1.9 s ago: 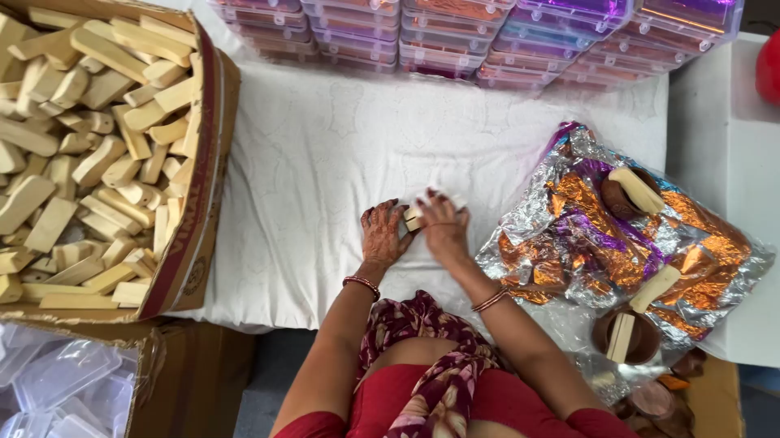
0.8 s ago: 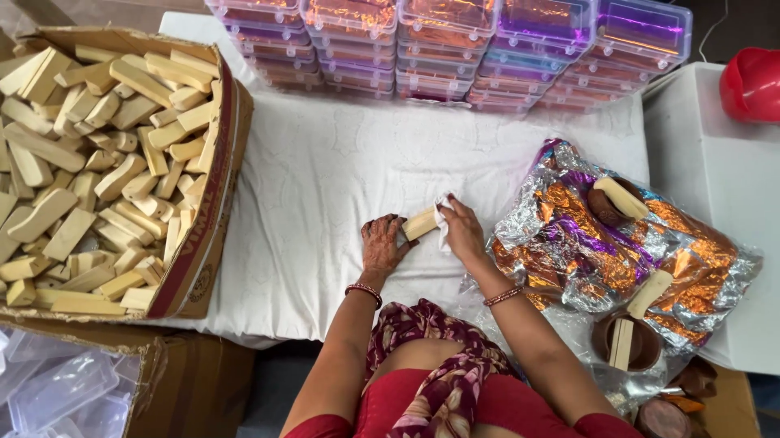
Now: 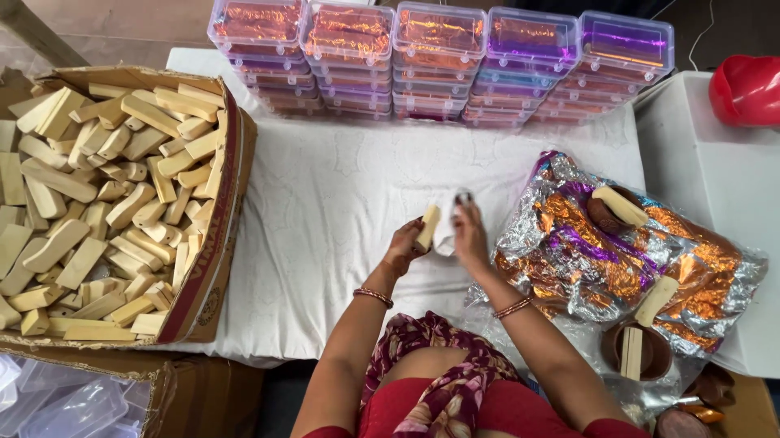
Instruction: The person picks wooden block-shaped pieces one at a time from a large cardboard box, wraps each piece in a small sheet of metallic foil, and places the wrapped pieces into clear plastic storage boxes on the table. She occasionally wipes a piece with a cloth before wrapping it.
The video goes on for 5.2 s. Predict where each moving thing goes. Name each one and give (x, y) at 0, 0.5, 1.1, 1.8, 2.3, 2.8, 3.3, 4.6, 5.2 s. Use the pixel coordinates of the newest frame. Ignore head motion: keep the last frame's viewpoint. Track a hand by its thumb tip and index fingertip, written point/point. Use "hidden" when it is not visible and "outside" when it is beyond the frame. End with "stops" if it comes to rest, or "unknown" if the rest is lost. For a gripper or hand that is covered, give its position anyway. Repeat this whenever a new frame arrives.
white wiping cloth: (451, 231) (432, 239) (418, 246) (435, 235) (465, 240) (602, 268) (602, 242) (436, 257) (436, 205)
left hand: (422, 225)/(425, 219) (407, 226)/(419, 226) (406, 229)/(418, 229) (404, 230)/(416, 232) (410, 234)/(423, 237) (408, 227)/(419, 230) (403, 229)/(415, 231) (411, 226)/(421, 231) (421, 222)/(429, 215)
right hand: (455, 220)/(454, 199) (446, 232)/(423, 204) (426, 251)/(410, 230) (441, 227)/(434, 211) (471, 226)/(459, 223) (582, 273)/(631, 273) (583, 249)/(623, 246) (436, 226)/(428, 213) (433, 213)/(438, 190)

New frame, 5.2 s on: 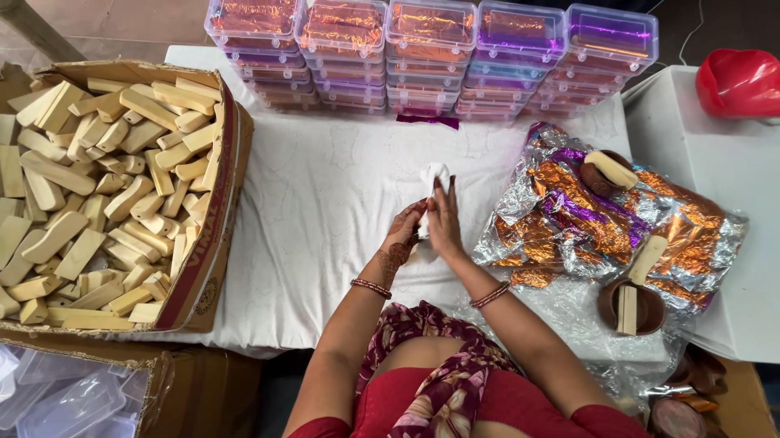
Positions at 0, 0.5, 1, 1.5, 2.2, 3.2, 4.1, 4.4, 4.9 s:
white wiping cloth: (434, 189) (439, 212) (422, 219) (426, 217) (452, 199) (435, 210) (439, 203) (440, 206) (448, 205)
pale wooden block: (423, 221) (426, 213) (405, 208) (411, 208) (421, 207) (421, 231) (419, 223) (419, 237) (418, 208)
left hand: (420, 209)/(428, 203) (413, 212)/(426, 203) (395, 199)/(401, 191) (415, 203)/(428, 200) (425, 212)/(417, 204) (417, 211)/(425, 206) (413, 211)/(422, 204) (423, 216)/(432, 220) (432, 212)/(425, 206)
right hand: (431, 196)/(436, 174) (436, 192)/(441, 181) (426, 220)/(419, 201) (420, 216)/(424, 195) (452, 192)/(459, 183) (434, 207)/(438, 188) (442, 208)/(440, 195) (440, 202)/(442, 193) (458, 195)/(461, 191)

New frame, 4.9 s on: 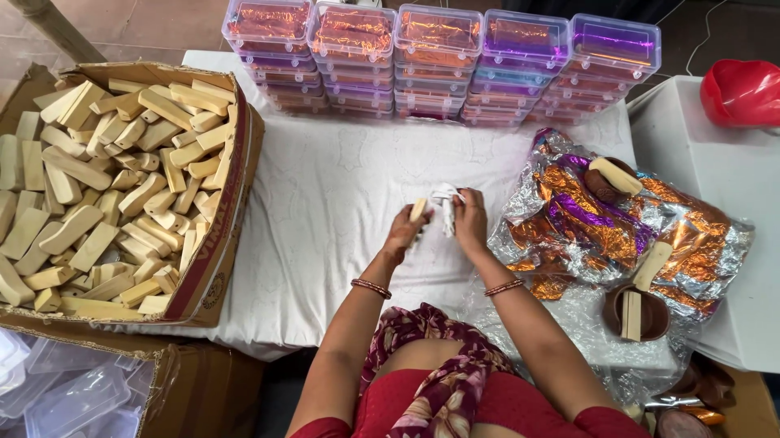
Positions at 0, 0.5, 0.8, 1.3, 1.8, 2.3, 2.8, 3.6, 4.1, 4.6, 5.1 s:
white wiping cloth: (446, 207) (440, 247) (441, 247) (436, 231) (453, 230) (481, 195) (461, 213) (445, 266) (446, 233) (469, 180) (442, 194)
pale wooden block: (418, 211) (425, 208) (434, 208) (431, 189) (478, 147) (478, 147) (465, 169) (421, 211) (426, 205) (445, 228) (441, 235)
pale wooden block: hidden (410, 221) (410, 221) (421, 221) (411, 216) (399, 216) (398, 211) (404, 212) (415, 211) (436, 222) (432, 236)
left hand: (431, 213)/(424, 208) (422, 219)/(416, 208) (401, 207)/(406, 200) (419, 218)/(418, 199) (398, 209)/(410, 202) (391, 208)/(409, 207) (391, 208)/(409, 203) (392, 196)/(413, 185) (405, 198)/(416, 185) (431, 209)/(441, 195) (428, 211)/(441, 205)
right hand: (456, 197)/(459, 193) (439, 227)/(432, 226) (431, 226)/(443, 215) (444, 202)/(448, 197) (452, 201)/(460, 196) (459, 173)/(470, 148) (458, 188)/(462, 173) (421, 241)/(435, 218) (439, 212)/(442, 204) (474, 164)/(481, 149) (442, 187)/(439, 173)

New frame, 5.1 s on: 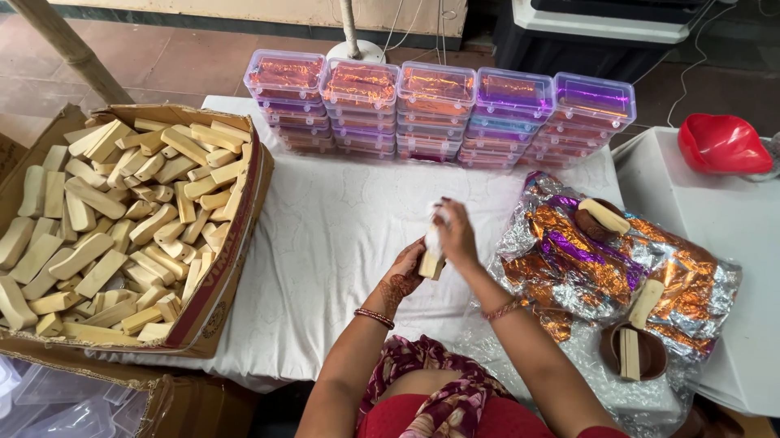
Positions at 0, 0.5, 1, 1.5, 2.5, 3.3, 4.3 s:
white wiping cloth: (436, 225) (448, 229) (442, 222) (451, 240) (448, 219) (409, 263) (401, 255)
pale wooden block: (436, 265) (430, 257) (432, 249) (422, 233) (433, 248) hidden hidden
pale wooden block: (428, 263) (429, 242) (424, 246) (417, 238) (426, 249) hidden hidden
left hand: (423, 242)/(435, 237) (436, 243)/(435, 231) (418, 234)/(427, 223) (410, 225)/(393, 210) (416, 240)/(428, 236) (402, 267)/(394, 226) (399, 268)/(383, 224)
right hand: (436, 219)/(433, 206) (454, 208)/(449, 218) (446, 219)/(451, 204) (438, 239)/(446, 227) (439, 222)/(458, 214) (422, 265)/(405, 254) (412, 266)/(396, 253)

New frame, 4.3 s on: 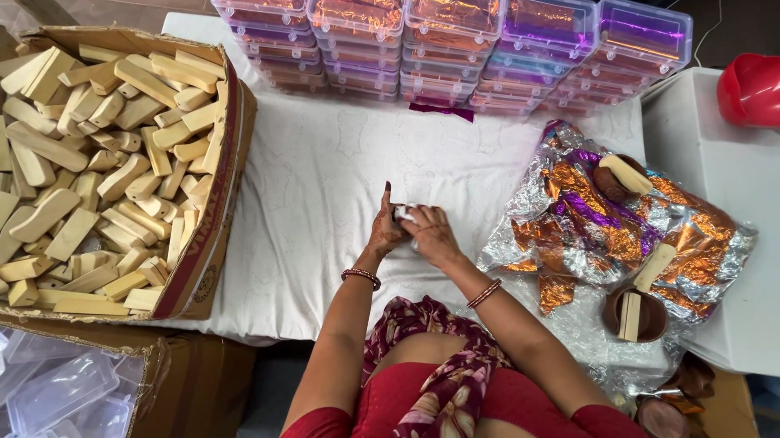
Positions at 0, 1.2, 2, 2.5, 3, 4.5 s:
white wiping cloth: (406, 219) (443, 220) (427, 229) (422, 224) (426, 217) (440, 216)
left hand: (403, 231)/(386, 183) (413, 234)/(390, 184) (411, 232)/(388, 182) (414, 233)/(389, 185) (411, 235)/(391, 185) (413, 228)/(407, 193)
right hand: (418, 231)/(401, 217) (444, 217)/(434, 202) (420, 234)/(414, 223) (432, 230)/(413, 211) (438, 228)/(425, 210) (445, 226)/(433, 208)

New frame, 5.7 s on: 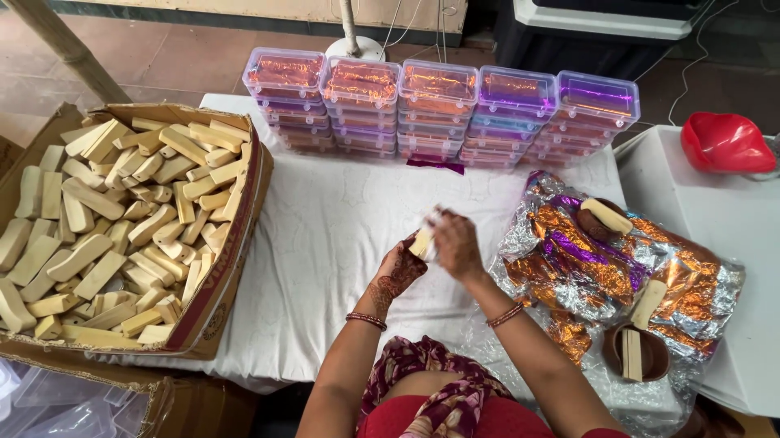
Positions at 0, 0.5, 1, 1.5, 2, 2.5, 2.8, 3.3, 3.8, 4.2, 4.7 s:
white wiping cloth: (434, 224) (448, 220) (445, 231) (436, 227) (391, 244) (392, 233) (407, 215) (473, 207) stops
pale wooden block: (422, 241) (435, 244) (431, 252) (424, 264) (381, 273) (369, 257) (362, 247) (385, 228) (400, 270) stops
clear plastic bag: (587, 369) (587, 369) (587, 369) (587, 369) (587, 369) (587, 369) (587, 369) (587, 369) (525, 361) (540, 356) (554, 343)
left hand: (412, 237)/(425, 232) (408, 242)/(426, 241) (405, 249)/(427, 245) (404, 257)/(421, 251) (383, 242)/(395, 239) (374, 223)/(392, 225) (374, 230)/(389, 222) (396, 239)/(393, 213) (422, 260)/(420, 232) (499, 350)/(506, 345) (520, 333)/(544, 331)
right hand: (434, 230)/(423, 221) (447, 217)/(450, 209) (448, 222)/(446, 218) (438, 222)/(439, 219) (379, 265)/(381, 251) (356, 259)/(359, 234) (382, 229)/(388, 215) (410, 267)/(411, 244) (500, 366)/(502, 362) (540, 376)/(544, 373) (537, 347)/(563, 335)

